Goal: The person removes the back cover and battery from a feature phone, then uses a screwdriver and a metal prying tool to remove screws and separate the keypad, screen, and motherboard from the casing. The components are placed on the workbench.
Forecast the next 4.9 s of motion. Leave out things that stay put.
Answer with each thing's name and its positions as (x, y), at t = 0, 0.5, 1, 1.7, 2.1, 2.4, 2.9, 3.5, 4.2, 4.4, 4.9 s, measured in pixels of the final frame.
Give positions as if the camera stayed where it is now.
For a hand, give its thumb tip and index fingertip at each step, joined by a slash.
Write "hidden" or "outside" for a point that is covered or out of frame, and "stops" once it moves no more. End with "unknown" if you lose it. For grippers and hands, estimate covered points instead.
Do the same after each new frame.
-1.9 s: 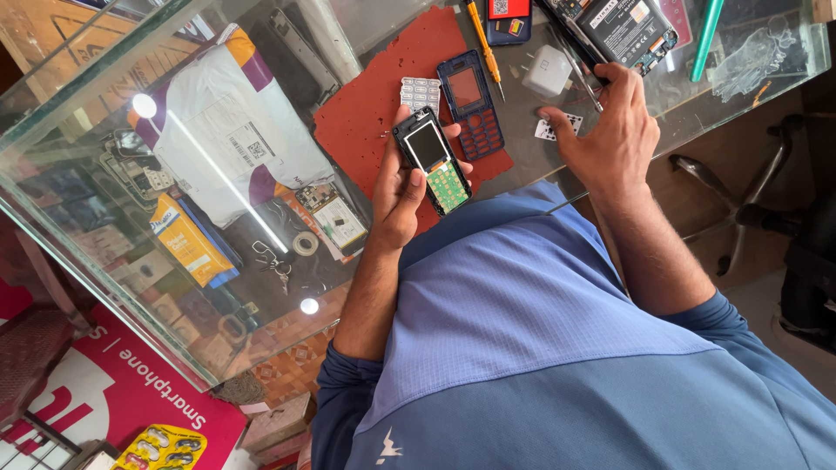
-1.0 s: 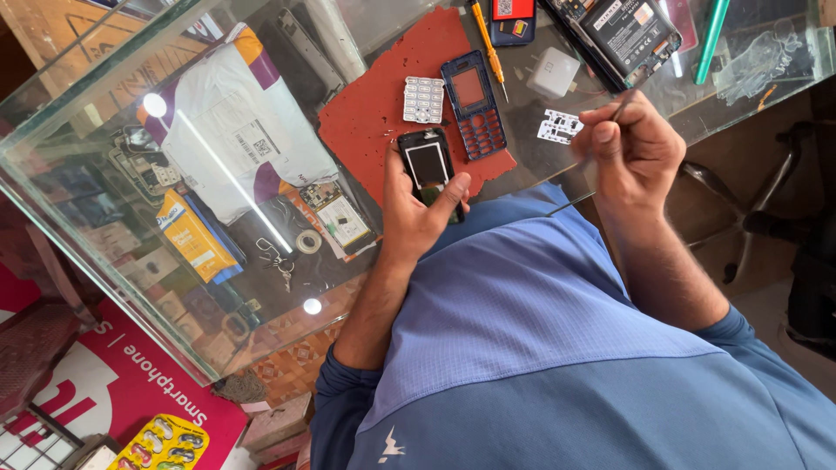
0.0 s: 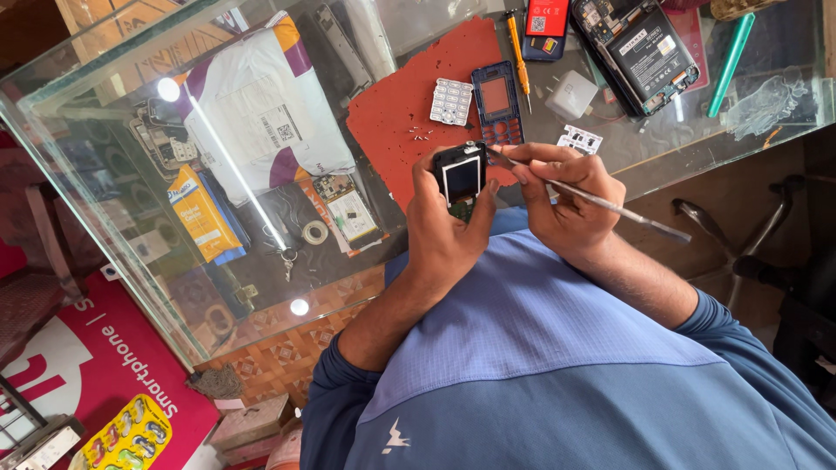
black phone rear casing: (461, 179) (461, 177) (456, 177) (468, 195) (471, 194) (471, 202) (476, 189) (475, 199) (464, 192) stops
green motherboard with screen: (462, 187) (462, 185) (457, 183) (465, 199) (470, 198) (470, 209) (479, 198) (474, 208) (464, 200) stops
metal prying tool: (589, 197) (590, 202) (547, 197) (579, 119) (612, 167) (604, 136) (592, 97) (588, 103) (603, 180) (602, 147) (566, 168)
left hand: (495, 182)/(456, 152) (492, 178)/(450, 148) (485, 177)/(445, 151) (504, 202)/(478, 157) (501, 199)/(469, 131) (441, 182)/(482, 133) (461, 176)/(496, 167) (465, 181)/(499, 186) (421, 168)/(489, 189) (418, 168)/(484, 183) (458, 177)/(487, 179)
right hand: (526, 168)/(547, 165) (524, 171)/(546, 168) (498, 165)/(523, 170) (547, 137)/(556, 133) (520, 158)/(541, 151) (520, 166)/(537, 155) (534, 134)/(544, 118) (534, 135)/(548, 122) (514, 159)/(532, 155) (509, 163)/(528, 152) (493, 157)/(514, 153)

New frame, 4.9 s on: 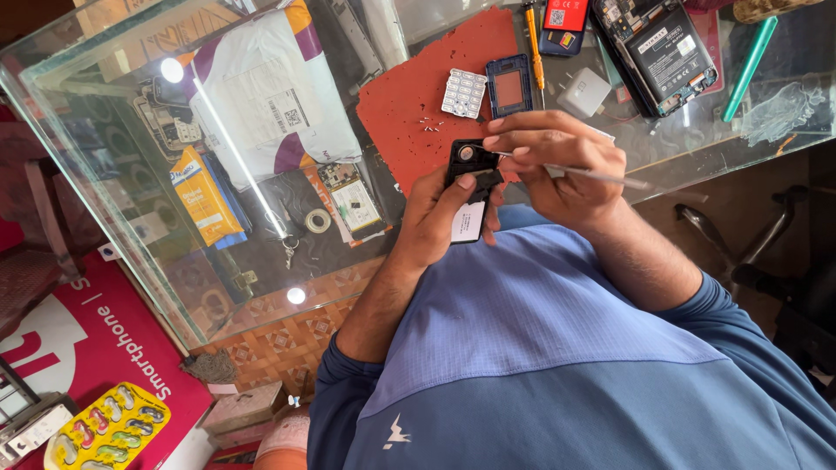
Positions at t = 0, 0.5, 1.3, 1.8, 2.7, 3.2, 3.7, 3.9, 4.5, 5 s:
black phone rear casing: (470, 191) (474, 196) (468, 194) (466, 186) (448, 172) (452, 183) (446, 181) (447, 187) (454, 190) (454, 185)
green motherboard with screen: (472, 200) (479, 205) (472, 204) (468, 192) (456, 161) (459, 175) (451, 172) (455, 177) (463, 180) (460, 167)
metal prying tool: (577, 171) (599, 195) (598, 106) (510, 185) (618, 132) (622, 210) (560, 269) (611, 234) (619, 210) (531, 274)
left hand: (465, 175)/(494, 178) (474, 184)/(501, 188) (440, 180)/(497, 182) (442, 170)/(487, 165) (440, 180)/(446, 131) (466, 222)/(428, 153) (459, 223)/(417, 157) (463, 230)/(419, 164) (472, 232)/(429, 172) (470, 211)/(421, 149)
right hand: (504, 156)/(526, 153) (502, 156)/(517, 159) (568, 143)/(565, 128) (490, 192)/(484, 159) (569, 148)/(585, 138) (537, 199)/(568, 188) (508, 229)/(526, 229) (528, 221)/(551, 205) (524, 206)/(549, 192) (491, 232)/(513, 243)

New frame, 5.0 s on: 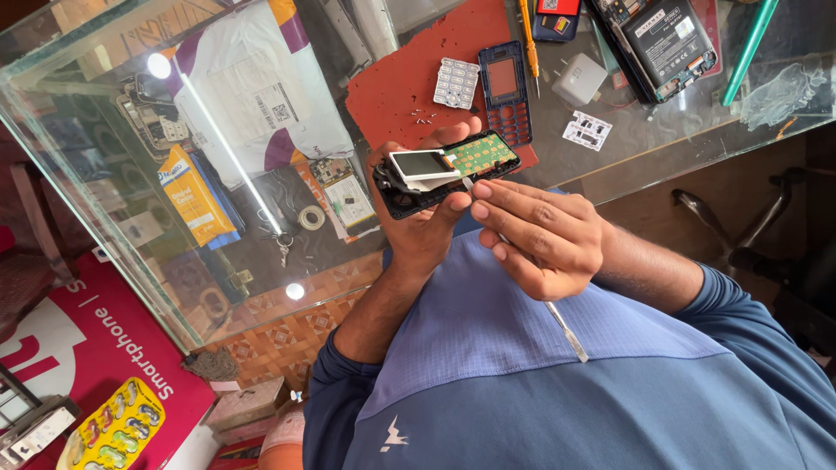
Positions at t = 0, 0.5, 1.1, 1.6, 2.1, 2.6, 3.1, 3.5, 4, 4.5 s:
black phone rear casing: (445, 179) (442, 156) (450, 160) (441, 158) (436, 156) (442, 159) (452, 164) (452, 162) (436, 161) (437, 161)
metal prying tool: (526, 269) (635, 162) (622, 191) (640, 187) (637, 196) (599, 107) (597, 108) (574, 115) (653, 214) (644, 221)
left hand: (463, 206)/(411, 143) (416, 179)/(423, 106) (469, 198)/(437, 120) (460, 196)/(425, 120) (459, 193)/(418, 115) (462, 200)/(430, 118) (466, 202)/(442, 116) (465, 202)/(445, 117) (448, 213)/(447, 130) (449, 204)/(449, 123)
right hand: (485, 227)/(507, 238) (549, 160)/(582, 151) (532, 175)/(560, 165) (542, 176)/(575, 166) (538, 183)/(567, 173) (548, 140)/(570, 138) (552, 139)/(567, 130) (550, 132)/(556, 130) (543, 213)/(570, 200) (522, 212)/(530, 199)

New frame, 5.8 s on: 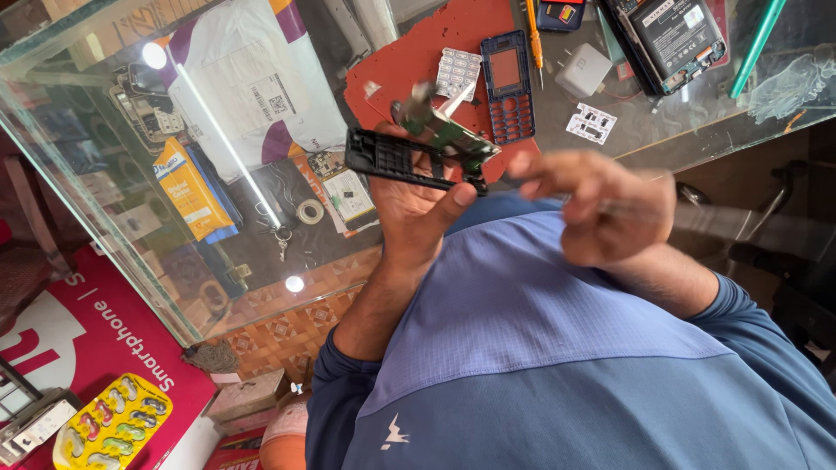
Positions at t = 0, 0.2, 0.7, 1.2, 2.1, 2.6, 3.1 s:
black phone rear casing: (411, 162) (415, 139) (394, 125) (552, 132) (572, 88) stops
green motherboard with screen: (444, 133) (451, 111) (457, 93) (457, 93) (492, 176) (492, 206) (485, 204)
metal prying tool: (653, 213) (621, 148) (573, 51) (555, 41) (538, 34) stops
left hand: (469, 188)/(424, 131) (466, 166)/(430, 114) (437, 157)/(400, 113) (563, 176)/(520, 123) (469, 161)/(480, 154) (478, 203)/(481, 201) (473, 198)/(467, 184)
right hand: (554, 189)/(554, 174) (543, 118)/(518, 111) (549, 87)/(542, 67) (603, 73)/(598, 57) (502, 181)/(522, 145) (508, 203)/(526, 198) (505, 198)/(515, 177)

